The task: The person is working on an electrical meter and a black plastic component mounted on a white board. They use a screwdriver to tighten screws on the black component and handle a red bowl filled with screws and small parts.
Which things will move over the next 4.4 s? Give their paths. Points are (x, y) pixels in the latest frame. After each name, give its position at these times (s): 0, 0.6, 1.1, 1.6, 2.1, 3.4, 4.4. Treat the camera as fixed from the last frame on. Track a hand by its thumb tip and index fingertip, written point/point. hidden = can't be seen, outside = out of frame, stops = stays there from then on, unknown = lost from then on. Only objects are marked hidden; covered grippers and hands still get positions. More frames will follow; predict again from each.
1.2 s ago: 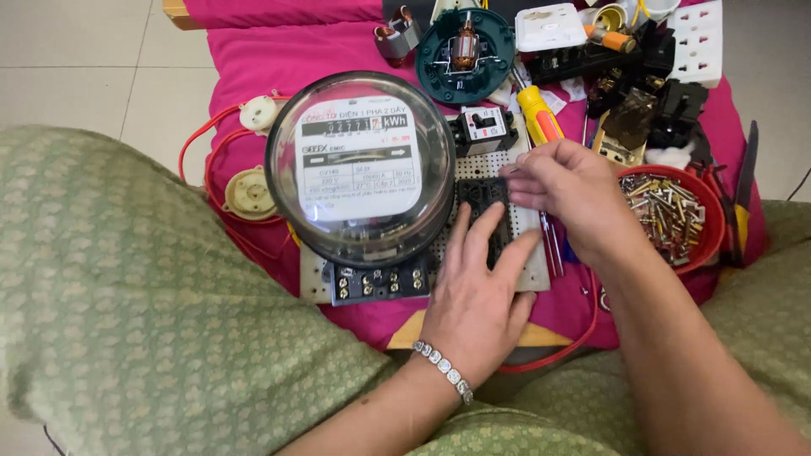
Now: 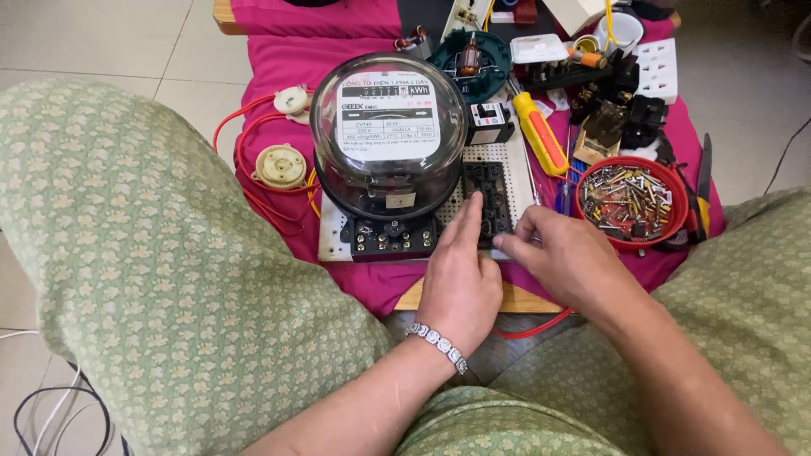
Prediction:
red-handled screwdriver: (535, 196) (535, 196) (535, 196) (535, 196) (535, 196) (541, 200) (678, 96)
left hand: (478, 263)/(476, 195) (478, 263)/(472, 189) (491, 264)/(485, 196) (496, 268)/(497, 205) (500, 268)/(499, 207) (498, 268)/(498, 209) (496, 277)/(503, 226)
right hand: (503, 245)/(522, 252) (509, 248)/(518, 245) (542, 224)/(530, 213) (557, 216)/(549, 219) (538, 221)/(549, 218) (539, 216)/(556, 216) (640, 102)/(632, 84)

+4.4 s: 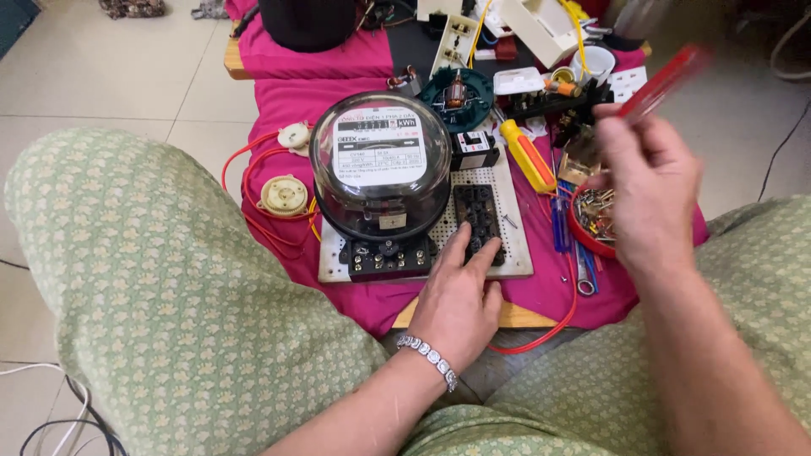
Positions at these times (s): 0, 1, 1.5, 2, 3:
red-handled screwdriver: (623, 119) (555, 130) (555, 140) (547, 155) (572, 145)
left hand: (488, 291)/(493, 242) (484, 282)/(481, 230) (486, 283)/(480, 232) (495, 283)/(490, 228) (507, 256)/(502, 245)
right hand: (606, 124)/(599, 109) (537, 191)/(532, 179) (519, 196)/(513, 187) (519, 208)/(505, 198) (520, 210)/(512, 177)

